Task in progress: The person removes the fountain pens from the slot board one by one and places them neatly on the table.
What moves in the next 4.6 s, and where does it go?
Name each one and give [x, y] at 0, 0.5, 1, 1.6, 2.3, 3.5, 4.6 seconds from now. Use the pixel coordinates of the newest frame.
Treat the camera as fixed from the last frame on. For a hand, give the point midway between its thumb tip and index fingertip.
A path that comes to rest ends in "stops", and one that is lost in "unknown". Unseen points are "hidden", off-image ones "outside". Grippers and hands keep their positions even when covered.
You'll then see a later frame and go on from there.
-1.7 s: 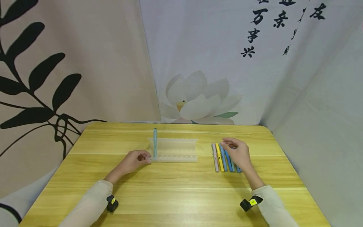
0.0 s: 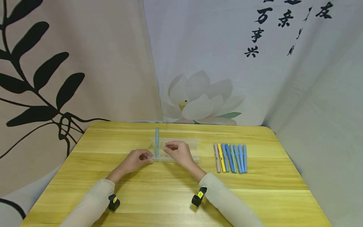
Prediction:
light teal fountain pen: [157, 143] [157, 143] [157, 143] [157, 142] [167, 139] [210, 136] [245, 145]
right hand: [161, 146] [156, 145] [154, 144] [153, 143] [162, 140] [206, 136] [240, 144]

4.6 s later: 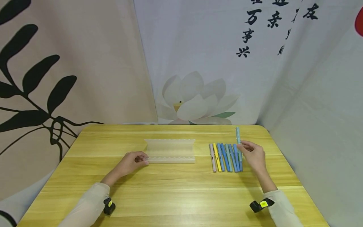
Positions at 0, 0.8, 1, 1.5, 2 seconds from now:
light teal fountain pen: [239, 144] [248, 153] [247, 155] stops
right hand: [235, 143] [244, 151] [244, 153] stops

